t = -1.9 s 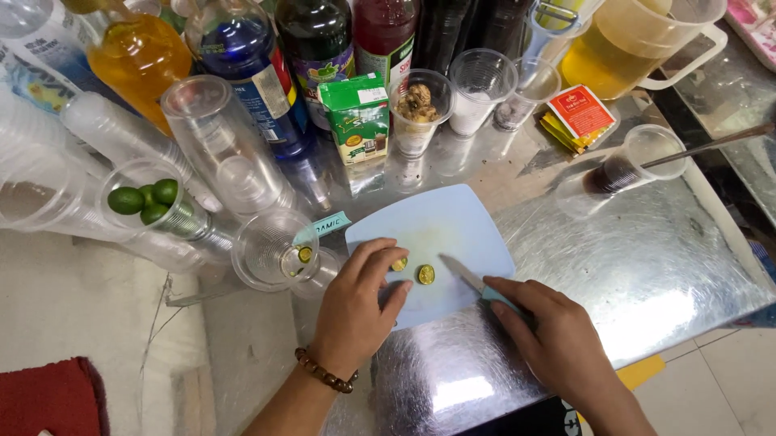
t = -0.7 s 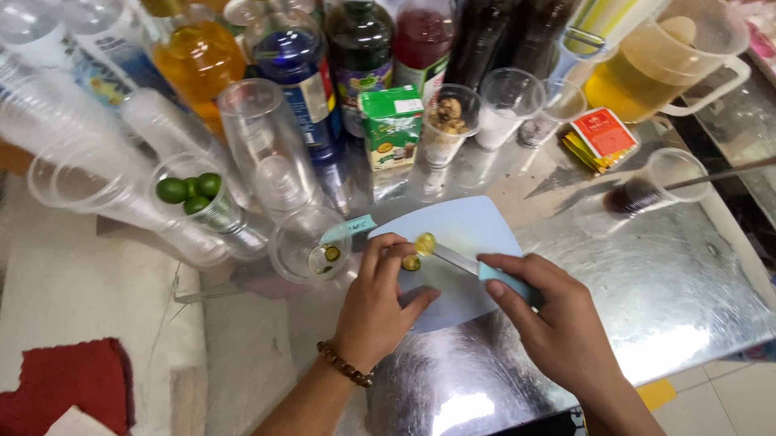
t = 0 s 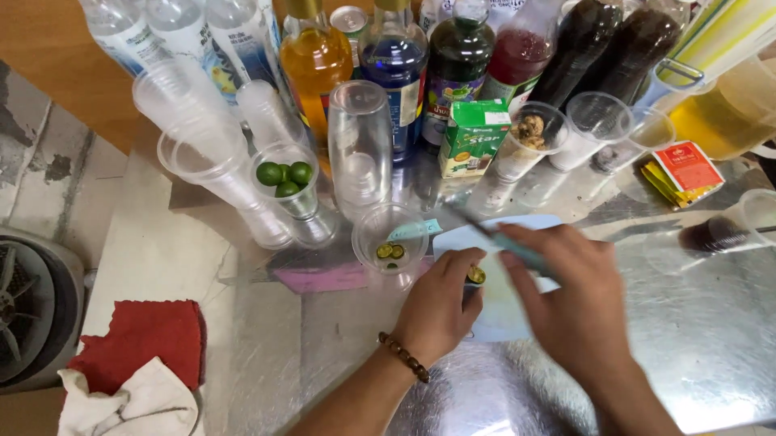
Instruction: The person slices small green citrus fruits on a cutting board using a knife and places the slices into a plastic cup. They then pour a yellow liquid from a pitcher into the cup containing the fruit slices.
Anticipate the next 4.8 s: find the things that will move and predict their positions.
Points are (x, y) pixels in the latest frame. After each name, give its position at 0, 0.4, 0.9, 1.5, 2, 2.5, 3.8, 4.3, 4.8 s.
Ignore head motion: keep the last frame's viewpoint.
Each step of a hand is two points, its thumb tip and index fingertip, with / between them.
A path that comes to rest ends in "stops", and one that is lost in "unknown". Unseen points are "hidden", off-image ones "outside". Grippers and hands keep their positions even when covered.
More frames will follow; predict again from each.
knife with light blue handle: (497, 237) (550, 299) (560, 317) (556, 321) (548, 326) (541, 330) (548, 327) (551, 331) (546, 326)
cut green citrus piece: (475, 275) (480, 278) (472, 284) (487, 292) (488, 292) (485, 292) (502, 283) stops
left hand: (478, 289)/(483, 253) (481, 291)/(484, 255) (473, 296)/(483, 256) (486, 304)/(487, 246) (486, 304)/(488, 262) (486, 308)/(487, 263) (499, 297)/(491, 260) (498, 295)/(487, 258) (498, 291)/(482, 255)
right hand: (503, 259)/(500, 230) (558, 318)/(557, 296) (569, 337)/(568, 315) (564, 341)/(563, 315) (552, 345)/(554, 321) (549, 346)/(545, 324) (556, 342)/(549, 324) (560, 346)/(554, 325) (555, 340)/(548, 320)

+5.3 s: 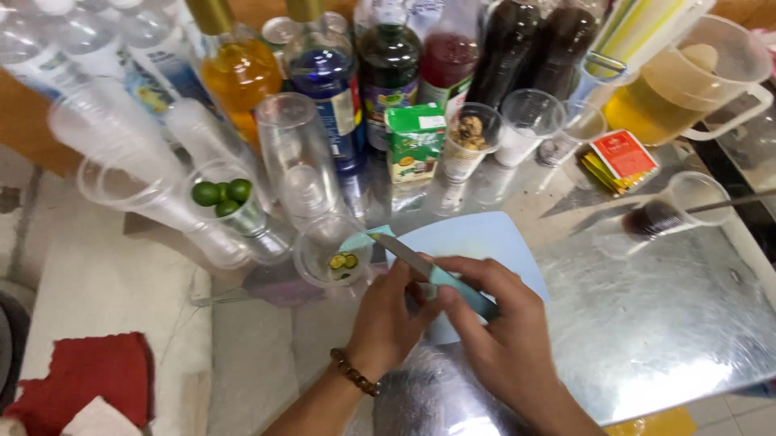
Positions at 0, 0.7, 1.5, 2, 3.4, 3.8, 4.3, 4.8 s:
knife with light blue handle: (433, 272) (465, 253) (487, 325) (481, 328) (464, 334) (458, 319) (460, 322) (461, 326)
left hand: (447, 294)/(425, 285) (449, 304)/(443, 295) (447, 304)/(449, 292) (448, 302)/(446, 292) (444, 304)/(443, 295) stops
right hand: (442, 289)/(435, 266) (479, 277)/(475, 244) (493, 349)/(494, 321) (488, 348)/(486, 327) (460, 349)/(463, 331) (458, 341)/(459, 321) (458, 341)/(462, 320) (460, 347)/(464, 324)

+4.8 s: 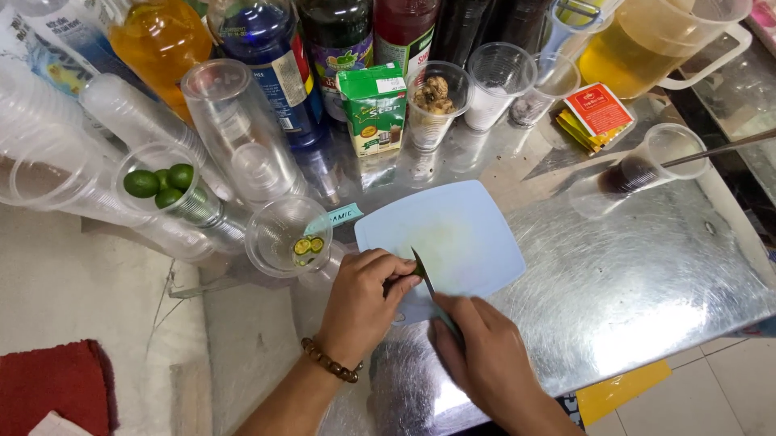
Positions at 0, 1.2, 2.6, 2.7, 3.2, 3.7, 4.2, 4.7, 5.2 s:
knife with light blue handle: (435, 303) (432, 310) (425, 308) (424, 301) (430, 311) (477, 304) stops
green citrus slice: hidden hidden (416, 268) (416, 268) (418, 272) (434, 265) (433, 275) (427, 282) (433, 278)
left hand: (419, 281)/(413, 272) (418, 284)/(411, 282) (413, 282)/(410, 262) (414, 283)/(411, 263) (405, 270)/(411, 253) (412, 276)/(415, 249) (427, 284)/(424, 266) (434, 304)/(421, 266) (438, 306)/(429, 251)
right hand: (435, 324)/(438, 300) (432, 329)/(431, 305) (425, 329)/(426, 312) (426, 323)/(425, 313) (436, 343)/(433, 318) (488, 329)/(482, 301) (503, 309)/(476, 293) (510, 302)/(484, 291) (508, 305)/(483, 293)

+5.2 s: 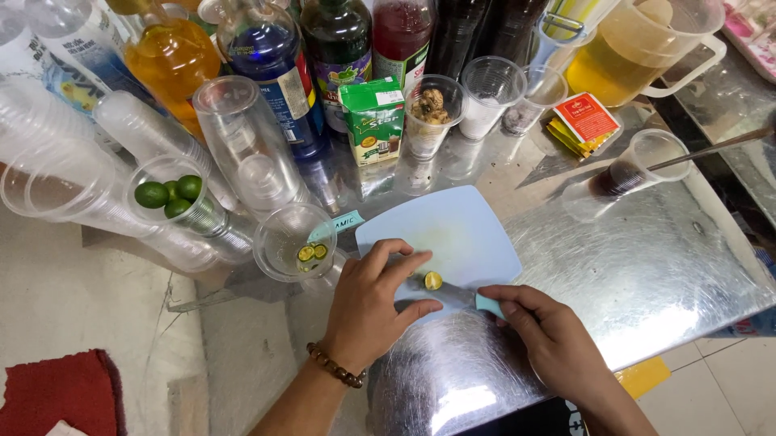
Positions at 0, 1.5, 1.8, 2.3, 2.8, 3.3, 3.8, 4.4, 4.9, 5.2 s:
knife with light blue handle: (478, 300) (504, 258) (518, 279) (535, 317) (529, 297) (501, 290) (501, 290) (501, 290) (518, 255) (523, 249)
light blue cutting board: (439, 253) (439, 253) (439, 253) (439, 253) (439, 253) (439, 253) (439, 253) (447, 244) (459, 211) (463, 210)
clear plastic cup with citrus slices: (297, 243) (297, 243) (297, 243) (297, 243) (297, 243) (316, 265) (321, 233) (314, 247) (356, 276) (357, 278)
cut green citrus piece: (413, 277) (404, 266) (436, 226) stops
left hand: (438, 307)/(428, 254) (409, 279)/(405, 228) (385, 260)/(383, 226) (416, 311)/(394, 252) (416, 335)/(400, 314) (337, 286)/(300, 241) (349, 269)/(307, 209) (337, 284)/(280, 206) (369, 349)/(327, 223) (307, 252)/(305, 221)
right hand: (505, 305)/(481, 294) (516, 274)/(518, 252) (522, 285)/(523, 268) (522, 298)/(524, 281) (522, 297)/(524, 275) (467, 281)/(471, 245) (494, 260)/(500, 231) (439, 310)/(480, 245) (488, 261)/(534, 219) (524, 267)/(536, 256)

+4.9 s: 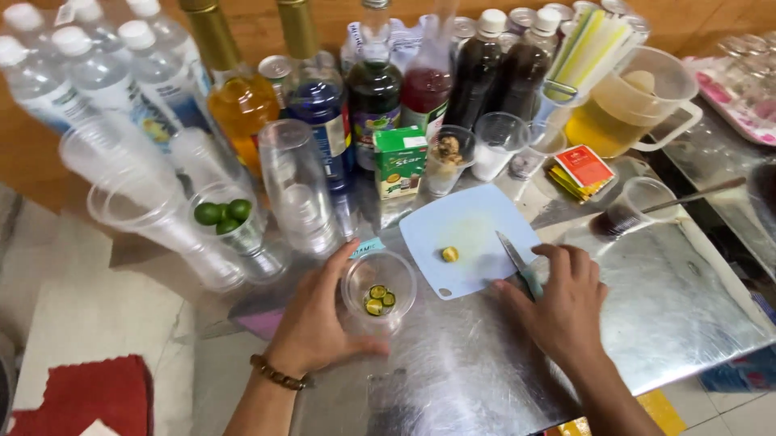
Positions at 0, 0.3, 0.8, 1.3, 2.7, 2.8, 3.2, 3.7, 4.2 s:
knife with light blue handle: (524, 271) (527, 270) (544, 265) (533, 332) (505, 371) (501, 375) (501, 357) (571, 238) (577, 238)
light blue knife sheath: (364, 249) (359, 251) (330, 272) (427, 366) (435, 382) (445, 385) (455, 362) (544, 218) (558, 216)
left hand: (388, 357)/(354, 242) (333, 269)/(333, 241) (323, 291)/(321, 270) (411, 377)/(417, 368) (438, 391)/(436, 365) (449, 398)/(446, 369) (465, 401)/(438, 347) (474, 392)/(464, 346) (479, 364)/(457, 302)
right hand: (496, 285)/(537, 249) (530, 294)/(540, 284) (552, 280)/(555, 267) (532, 330)/(533, 318) (517, 374)/(507, 358) (510, 380)/(500, 362) (502, 367)/(499, 350) (568, 247)/(569, 239) (571, 255)/(574, 242)

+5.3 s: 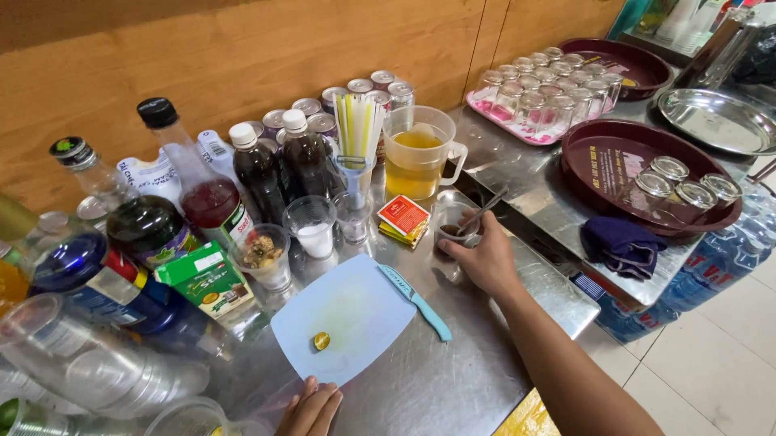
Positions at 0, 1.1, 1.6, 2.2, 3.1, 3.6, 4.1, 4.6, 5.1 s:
long metal spoon: (480, 212) (470, 198) (476, 195) (495, 199) (495, 201) (463, 216) (313, 316) (255, 370) (272, 361)
left hand: (330, 417)/(342, 398) (336, 410)/(341, 399) (352, 413)/(358, 408) (353, 431)/(366, 413) outside/(367, 414) outside/(348, 419) outside outside outside
right hand: (442, 242)/(462, 218) (469, 190)/(473, 194) (477, 189)/(475, 191) (516, 185)/(519, 188) (508, 188)/(510, 191) (502, 213)/(504, 216) (348, 302)/(345, 303) (286, 338)/(271, 345) (300, 329)/(287, 338)

